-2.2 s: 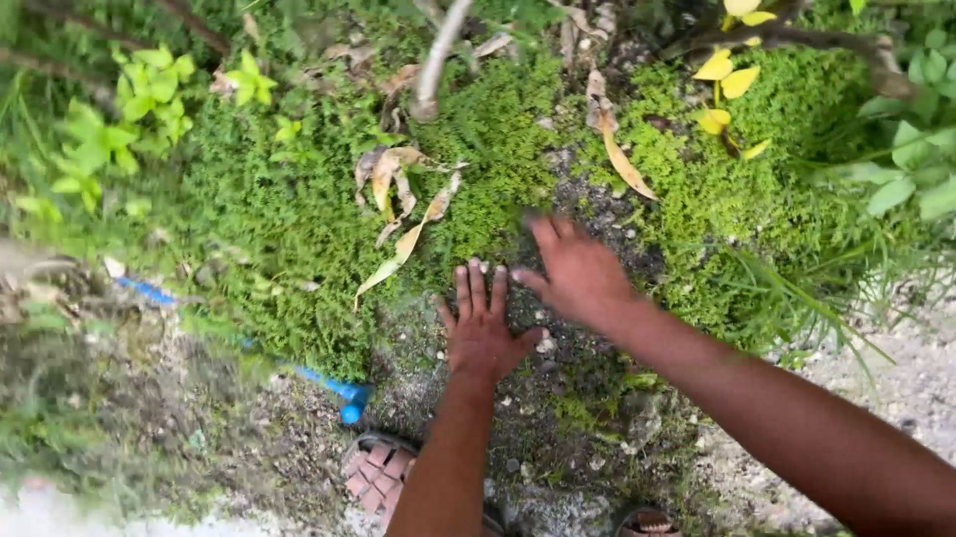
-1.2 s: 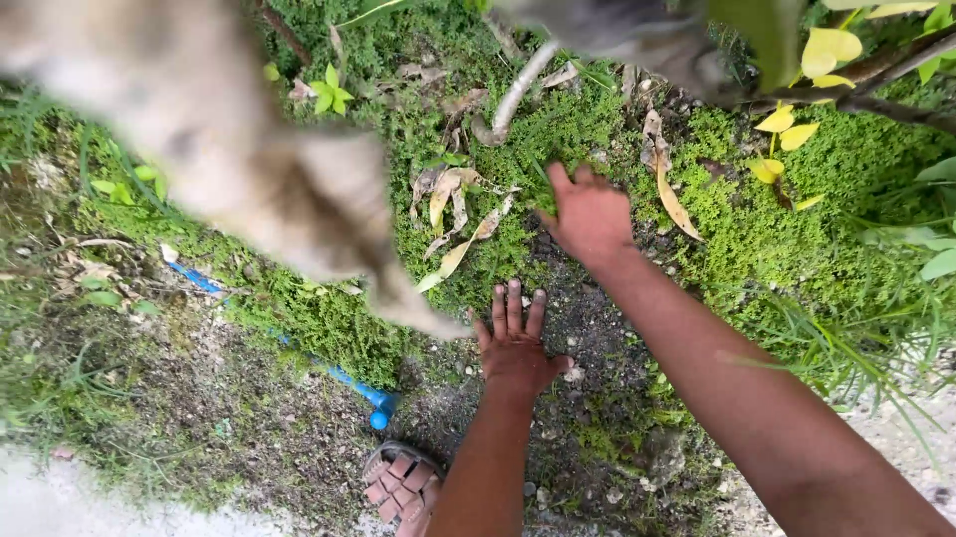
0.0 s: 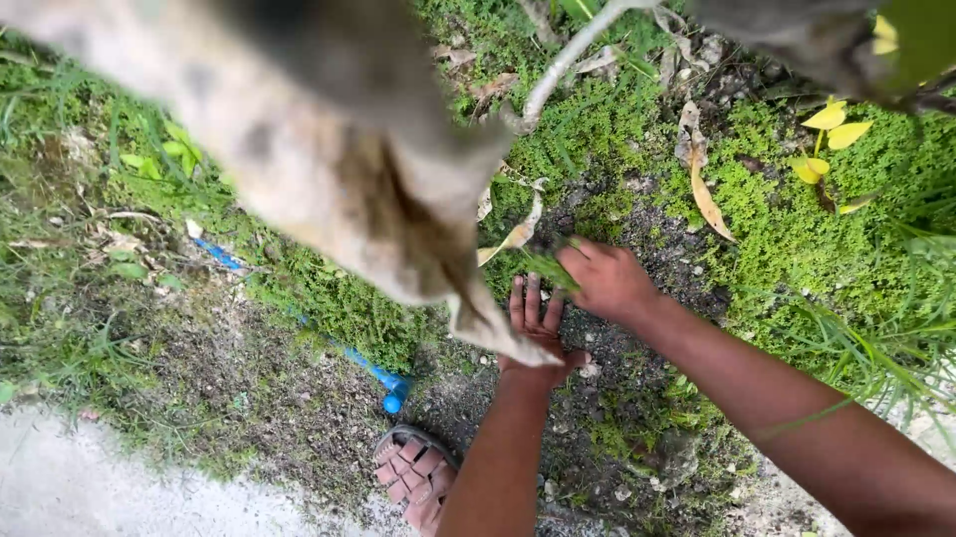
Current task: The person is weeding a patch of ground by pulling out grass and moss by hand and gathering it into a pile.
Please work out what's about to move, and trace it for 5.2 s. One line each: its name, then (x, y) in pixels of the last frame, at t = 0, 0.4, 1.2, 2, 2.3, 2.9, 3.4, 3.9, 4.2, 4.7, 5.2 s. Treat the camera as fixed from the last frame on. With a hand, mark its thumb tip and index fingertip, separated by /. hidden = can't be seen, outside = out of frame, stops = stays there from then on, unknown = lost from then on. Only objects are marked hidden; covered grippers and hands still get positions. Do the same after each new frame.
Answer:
curled dry leaf cluster: (467, 185) (467, 185) (467, 185) (467, 185) (467, 185) (467, 185) (467, 185) (467, 185) (467, 185) (467, 185) (490, 193)
clump of green moss: (547, 268) (529, 266) (607, 207) (575, 299) hidden hidden hidden hidden hidden hidden hidden
right hand: (552, 283)/(560, 258) (527, 282)/(528, 253) (593, 202)/(622, 147) (581, 312)/(572, 282) (595, 243)/(600, 220) (561, 212)/(593, 196) (586, 193)/(610, 188) (593, 177)/(599, 152) (584, 240)/(576, 211) (542, 198)/(530, 171) (537, 229)/(544, 196)

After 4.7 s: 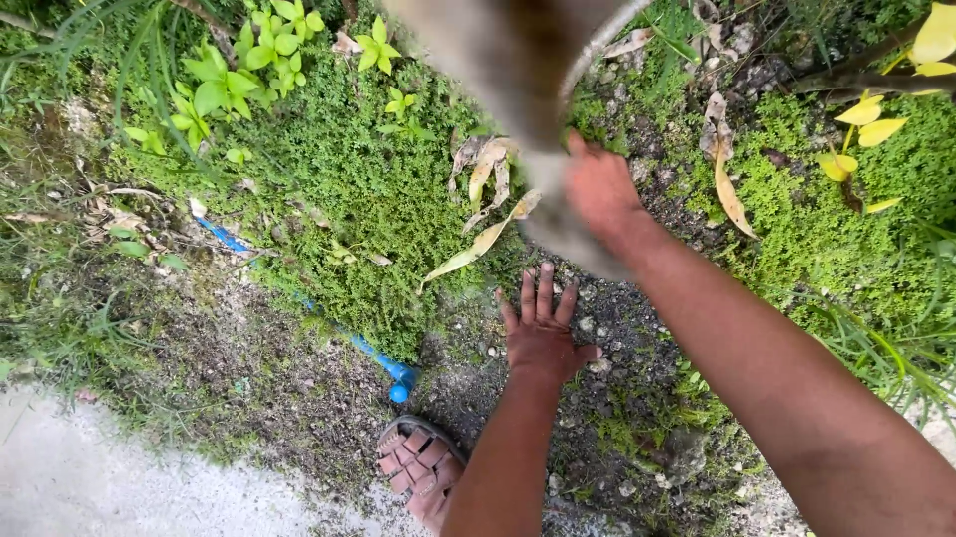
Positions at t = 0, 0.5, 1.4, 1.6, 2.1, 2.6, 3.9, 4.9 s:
long pale yellow dry leaf: (485, 240) (485, 240) (485, 240) (485, 240) (538, 271) (688, 301) (644, 250) (644, 250)
curled dry leaf cluster: (487, 167) (511, 180) (514, 178) (514, 178) (540, 245) (528, 214) stops
orange-tan dry leaf: (729, 198) (729, 198) (729, 198) (729, 198) (729, 198) (729, 198) (691, 155) hidden
left hand: (603, 349)/(570, 288) (601, 349)/(569, 287) (601, 347)/(569, 286) (605, 347)/(568, 285) (590, 361)/(563, 292) (597, 316)/(599, 297) (634, 285)/(657, 230) (626, 271)/(658, 229)
right hand: (559, 188)/(548, 160) (556, 219)/(564, 185) (567, 224)/(579, 183) (563, 223)/(579, 218) (619, 331)/(621, 325) (703, 437)/(700, 417) (667, 198)/(678, 199) (704, 277)/(717, 264)

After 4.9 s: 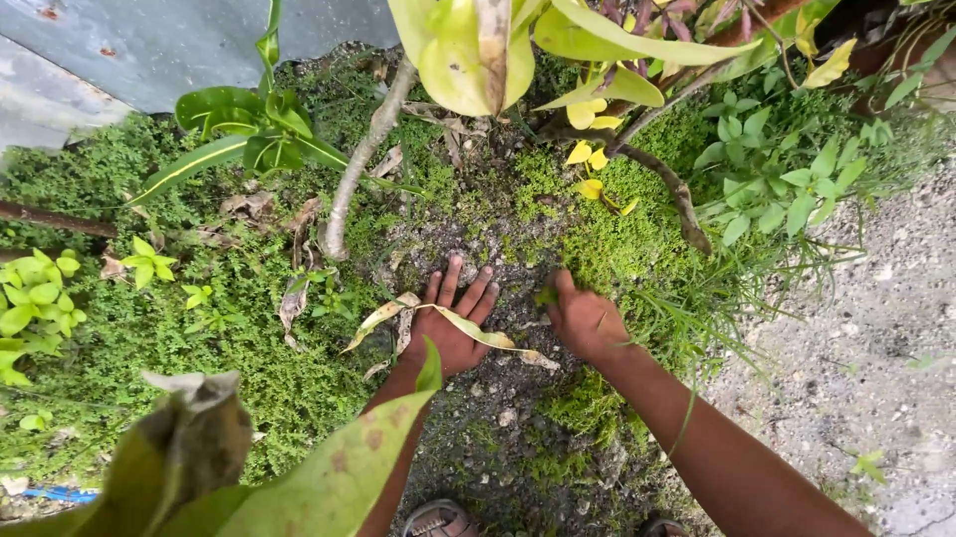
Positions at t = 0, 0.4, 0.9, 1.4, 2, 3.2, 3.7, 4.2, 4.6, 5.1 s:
right hand: (547, 311)/(553, 294) (523, 258)/(526, 253) (511, 276)/(499, 241) (574, 228)/(583, 228) (571, 262)/(576, 265) (542, 336)/(556, 340) (563, 290)/(575, 276) (560, 314)/(570, 298) (584, 298)/(585, 293) (562, 291)/(575, 298)

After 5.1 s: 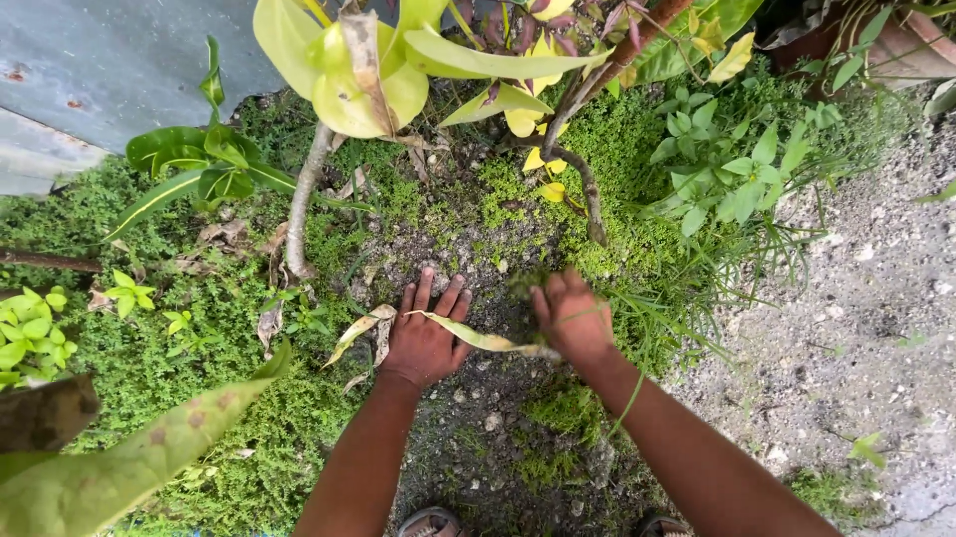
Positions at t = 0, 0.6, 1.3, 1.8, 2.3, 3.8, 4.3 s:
left hand: (469, 336)/(469, 293) (469, 335)/(468, 292) (539, 368)/(523, 296) (536, 364)/(521, 296) (503, 358)/(503, 310) (614, 362)/(613, 319) (573, 342)/(565, 321)
right hand: (533, 295)/(548, 301) (552, 341)/(546, 324) (578, 293)/(578, 266) (573, 335)/(567, 309) (650, 376)/(636, 353) (651, 380)/(666, 335) (638, 378)/(674, 356)

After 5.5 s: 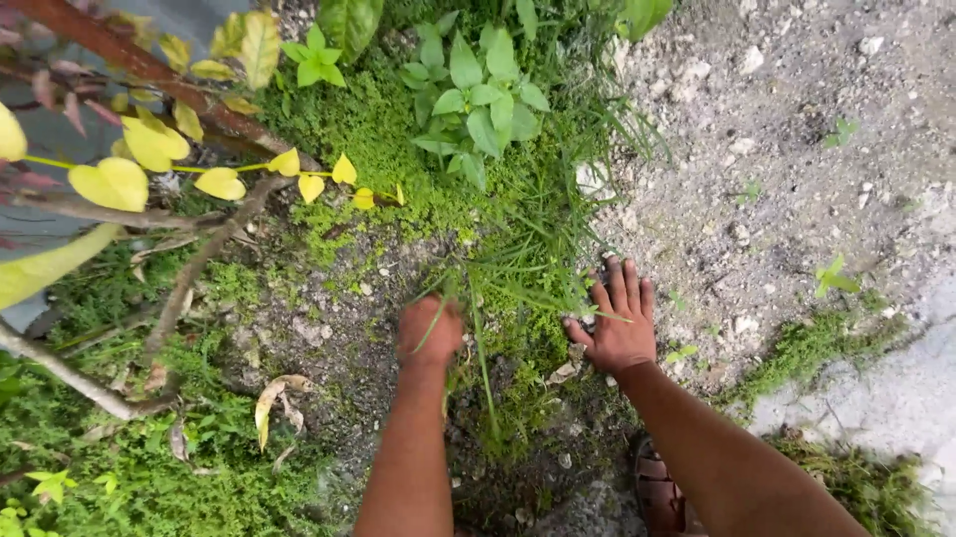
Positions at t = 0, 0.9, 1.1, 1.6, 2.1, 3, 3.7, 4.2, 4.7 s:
long-bladed grass stalk: (478, 306) (478, 306) (478, 306) (478, 306) (478, 306) (370, 309) (376, 323) (409, 247) (415, 231)
left hand: (456, 309)/(451, 321) (408, 299)/(396, 297) (430, 306)/(421, 313) (385, 321)/(378, 326) (440, 336)/(433, 333) (418, 334)/(416, 330) (449, 327)/(439, 312) (473, 279)/(471, 284) (483, 268)/(477, 247)

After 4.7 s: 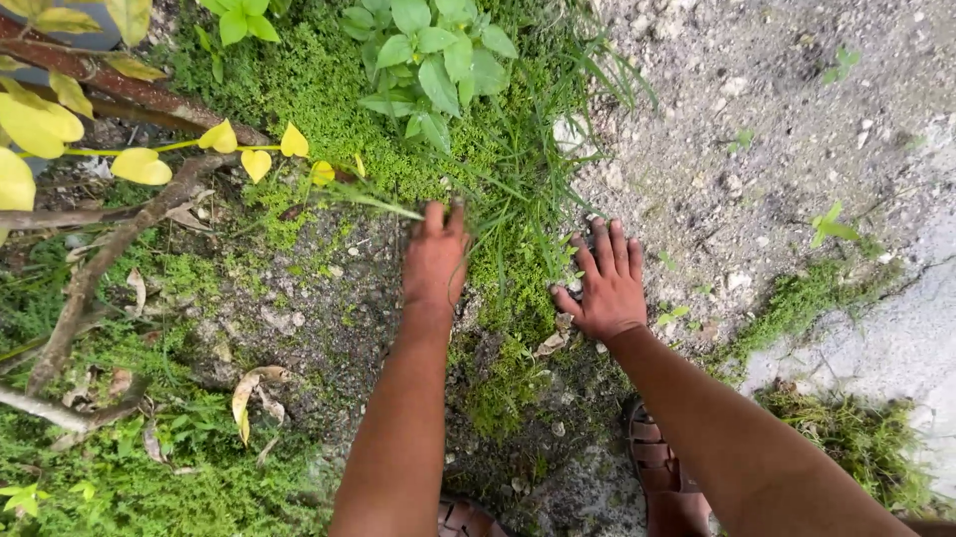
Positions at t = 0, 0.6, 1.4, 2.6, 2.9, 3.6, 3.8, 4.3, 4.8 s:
long-bladed grass stalk: (382, 204) (388, 192) (465, 208) (480, 251) hidden hidden hidden hidden hidden
left hand: (462, 238)/(454, 216) (496, 240)/(473, 191) (518, 291)/(496, 269) (517, 330)/(503, 299) (514, 330)/(522, 301) (483, 311)/(492, 289) (512, 333)/(524, 312) (548, 211)/(530, 179) (524, 201)/(515, 221)

